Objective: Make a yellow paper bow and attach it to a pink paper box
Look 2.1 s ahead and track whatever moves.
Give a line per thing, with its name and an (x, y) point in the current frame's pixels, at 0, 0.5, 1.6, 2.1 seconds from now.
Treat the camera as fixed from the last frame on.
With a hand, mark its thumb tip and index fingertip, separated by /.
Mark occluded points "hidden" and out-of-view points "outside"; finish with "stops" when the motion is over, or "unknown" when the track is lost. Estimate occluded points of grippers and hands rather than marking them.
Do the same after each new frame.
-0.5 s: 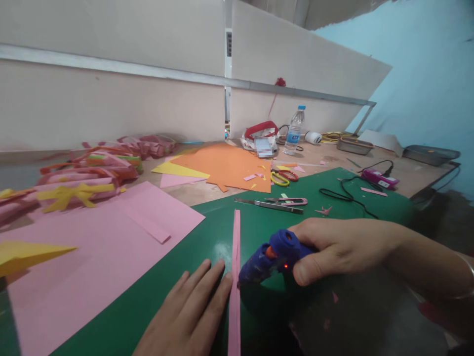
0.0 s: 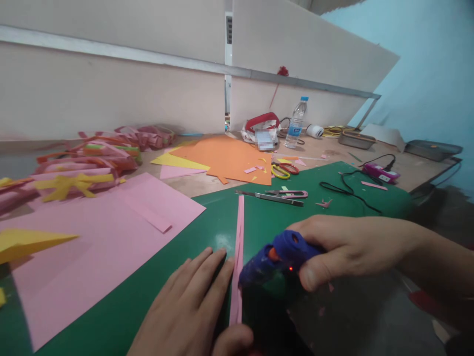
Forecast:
blue hot glue gun: (280, 257) (282, 263) (274, 186) (367, 178)
long folded pink paper strip: (238, 251) (239, 242) stops
left hand: (243, 334)/(233, 263) (246, 309)/(239, 253) (254, 316)/(241, 254) (237, 267)/(240, 262)
right hand: (297, 288)/(297, 282) (301, 296)/(297, 283) (279, 200)/(286, 210) (368, 185)/(341, 203)

